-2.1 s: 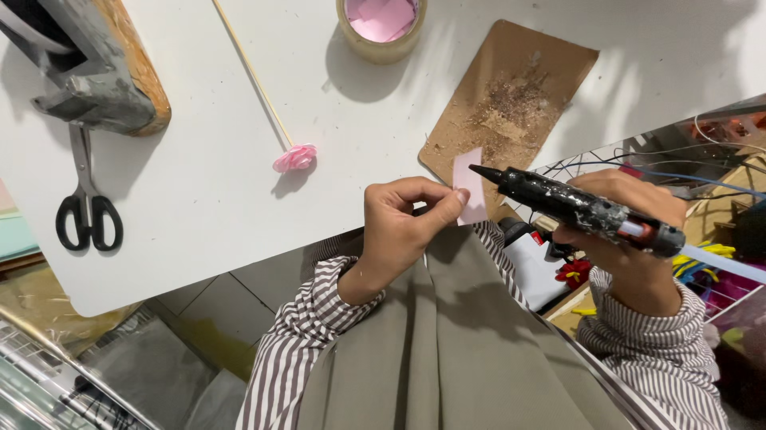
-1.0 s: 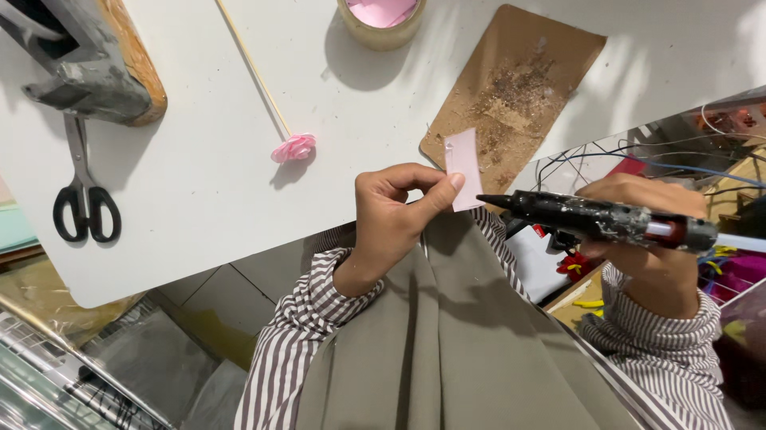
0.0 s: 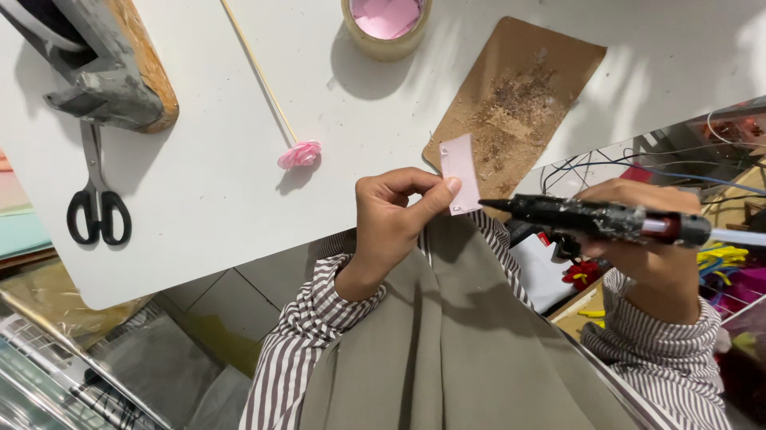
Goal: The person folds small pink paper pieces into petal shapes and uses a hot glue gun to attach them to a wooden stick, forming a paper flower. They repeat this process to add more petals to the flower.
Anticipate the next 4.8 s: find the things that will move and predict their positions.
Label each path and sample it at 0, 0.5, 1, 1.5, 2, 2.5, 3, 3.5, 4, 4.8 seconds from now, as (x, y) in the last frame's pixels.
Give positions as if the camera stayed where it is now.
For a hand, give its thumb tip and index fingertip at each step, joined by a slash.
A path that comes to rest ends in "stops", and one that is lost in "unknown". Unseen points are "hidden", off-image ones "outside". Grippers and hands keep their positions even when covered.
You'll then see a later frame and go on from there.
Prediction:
black hot glue gun: (598, 219) (550, 85) stops
pink paper petal piece: (461, 174) (458, 197) (470, 234) (466, 255) (465, 262) (466, 242) (470, 238) (471, 246) (462, 216) (467, 197)
left hand: (456, 184)/(452, 198) (455, 202)/(441, 220) (467, 236)/(450, 250) (462, 237)/(471, 232) (459, 238)/(468, 236) (457, 227)/(463, 226) (459, 226)/(464, 222) (459, 230)/(463, 230) (447, 217)/(450, 219) (450, 197)/(454, 194)
right hand: (575, 244)/(580, 231) (555, 98)/(579, 124) (489, 215)/(467, 194) (484, 223)/(463, 219) (481, 227)/(465, 236) (489, 216)/(468, 184) (464, 210)/(475, 214) (460, 214)/(475, 220) (528, 167)/(522, 104) (481, 220)/(494, 217)

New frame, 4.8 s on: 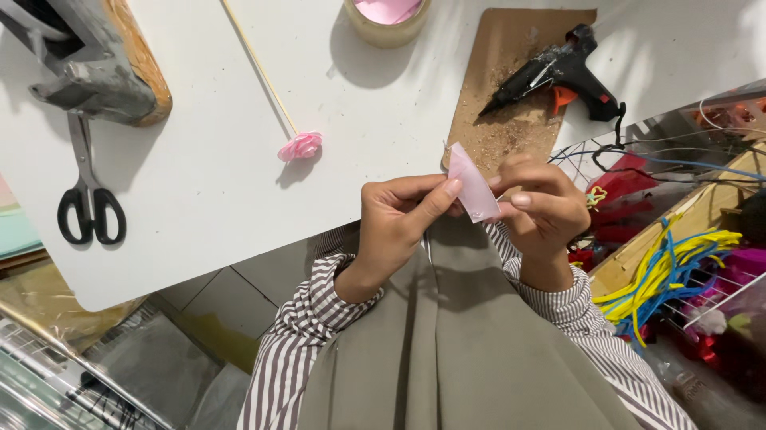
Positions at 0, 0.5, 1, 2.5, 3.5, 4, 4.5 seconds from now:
pink paper petal piece: (473, 185) (473, 175) (465, 167) (494, 190) (474, 202) (473, 220) (477, 216)
left hand: (456, 185)/(459, 183) (462, 186)/(463, 180) (479, 197)/(470, 178) (491, 227)/(483, 198) (471, 196)/(471, 194) (470, 200)/(473, 207) (474, 214)/(476, 208)
right hand: (487, 208)/(501, 205) (488, 196)/(503, 189) (476, 194)/(497, 195) (512, 170)/(510, 179) (481, 181)/(483, 189) (476, 191)/(479, 197) (485, 189)/(489, 197)

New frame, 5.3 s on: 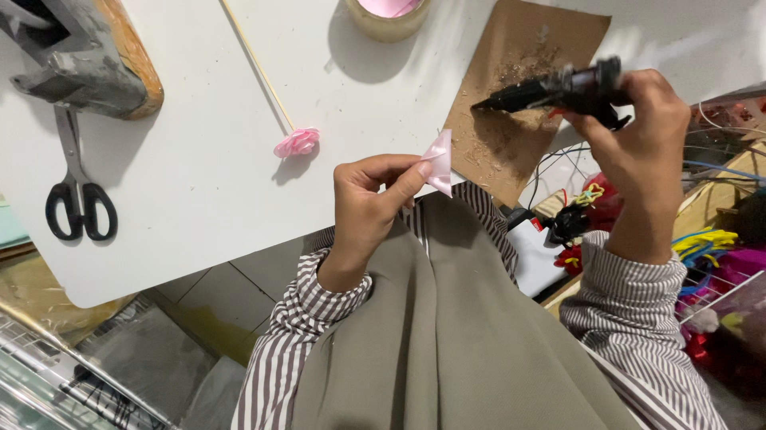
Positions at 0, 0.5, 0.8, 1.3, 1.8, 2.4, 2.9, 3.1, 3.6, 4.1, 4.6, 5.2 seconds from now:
black hot glue gun: (560, 92) (589, 201) (576, 195) (577, 194) (587, 168) (583, 164) (570, 86) (557, 72) (549, 81) stops
pink paper petal piece: (439, 162) (449, 157) (454, 161) (459, 166) (463, 169) (467, 169) (454, 166) (449, 169) (459, 218) (452, 233) stops
left hand: (428, 166)/(433, 164) (440, 157)/(444, 163) (443, 163)/(446, 165) (449, 168)/(451, 166) (454, 169)/(457, 172) (457, 171)/(460, 172) (443, 167)/(448, 167) (437, 170)/(443, 171) (450, 215)/(453, 215) (451, 233)/(455, 227) (443, 220)/(452, 232) (449, 214)/(452, 225)
right hand: (568, 105)/(604, 81) (567, 223)/(577, 186) (558, 217)/(564, 195) (558, 220)/(569, 199) (570, 194)/(576, 178) (570, 187)/(578, 185) (573, 101)/(573, 115) (593, 59)/(610, 51) (479, 205)/(478, 191) (465, 212)/(471, 207) (457, 213)/(464, 206) (451, 211)/(468, 220)

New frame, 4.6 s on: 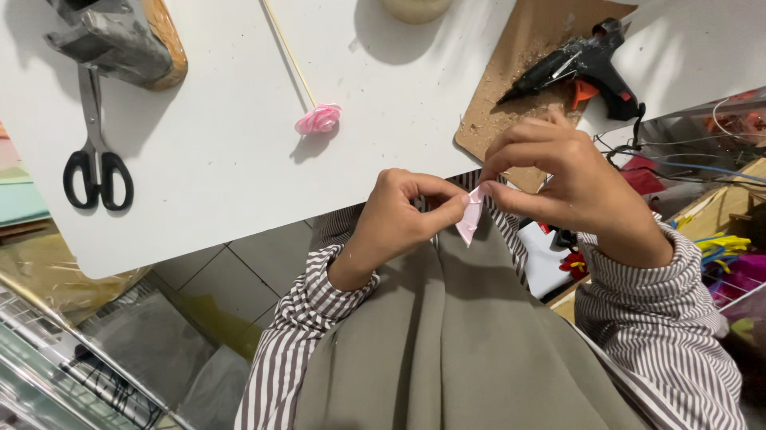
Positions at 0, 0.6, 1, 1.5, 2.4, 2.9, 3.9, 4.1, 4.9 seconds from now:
pink paper petal piece: (470, 215) (471, 215) (476, 223) (484, 207) (467, 164) (464, 165) (458, 166) (456, 166) (472, 190)
left hand: (466, 198)/(474, 211) (472, 192)/(474, 204) (476, 200)/(475, 219) (478, 214)/(481, 216) (458, 176)/(459, 182) (459, 179)/(460, 183) (466, 193)/(460, 179) (459, 182)/(456, 182) (467, 203)/(460, 207)
right hand: (480, 191)/(487, 185) (476, 187)/(493, 196) (478, 207)/(492, 207) (493, 206)/(509, 205) (486, 212)/(510, 206) (462, 188)/(473, 193) (467, 175)/(499, 166) (466, 178)/(508, 161) (470, 201)/(482, 197)

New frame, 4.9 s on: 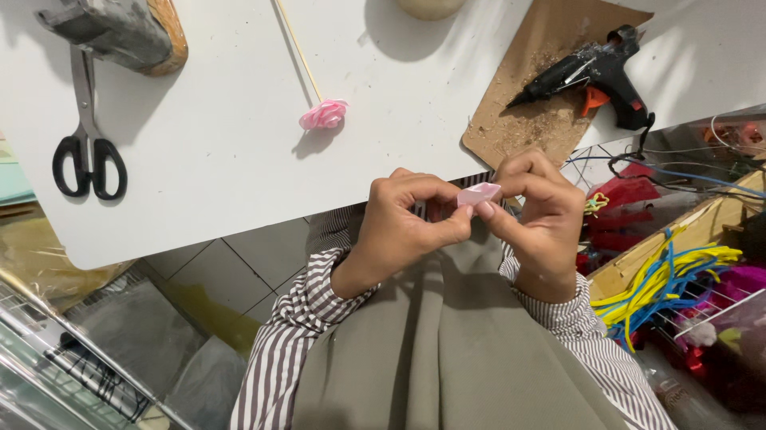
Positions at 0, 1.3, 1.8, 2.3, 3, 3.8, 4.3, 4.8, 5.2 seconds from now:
black hot glue gun: (592, 69) (592, 69) (592, 69) (592, 69) (592, 69) (580, 109) (638, 198) (620, 208) (625, 195)
pink paper petal piece: (479, 195) (455, 165) (465, 170) (522, 152) (485, 197) (470, 162) (489, 166) (490, 171) (491, 176)
left hand: (473, 209)/(467, 212) (451, 185)/(443, 188) (462, 188)/(451, 193) (418, 174)/(424, 181) (480, 195)/(480, 196) (458, 163)/(459, 155) (479, 166)/(478, 161) (480, 172)/(479, 169) (483, 176)/(485, 170)
right hand: (476, 207)/(488, 203) (551, 166)/(528, 170) (482, 195)/(473, 171) (514, 162)/(521, 159) (558, 194)/(562, 201) (583, 132)/(602, 105) (609, 218)/(612, 204) (586, 234)/(607, 207) (593, 220)/(615, 205)

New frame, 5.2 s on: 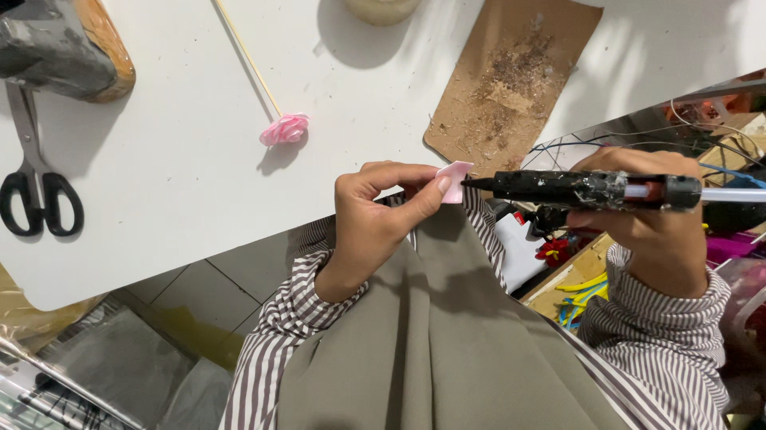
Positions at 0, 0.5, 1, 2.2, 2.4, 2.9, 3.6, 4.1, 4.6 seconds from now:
black hot glue gun: (584, 190) (594, 143) (534, 59) (533, 70) stops
pink paper petal piece: (454, 182) (452, 187) (270, 180) (299, 235) (324, 240) (348, 244) (344, 240) (339, 257) (346, 266)
pink flower on wooden stick: (284, 129) (284, 129) (284, 129) (408, 199) (425, 191) (439, 195) (415, 216) (395, 232) (399, 233)
left hand: (446, 182)/(447, 176) (444, 187)/(440, 184) (261, 182)/(256, 180) (305, 241)/(281, 238) (327, 246)/(306, 243) (348, 252)/(329, 247) (342, 248)/(325, 241) (349, 262)/(330, 253) (347, 279)/(341, 261)
right hand: (558, 216)/(577, 199) (582, 172)/(590, 156) (575, 28)/(570, 32) (364, 180)/(375, 175) (379, 170)/(402, 182) (390, 166)/(414, 169) (368, 187)/(390, 180) (354, 213)/(368, 189) (344, 200)/(366, 195)

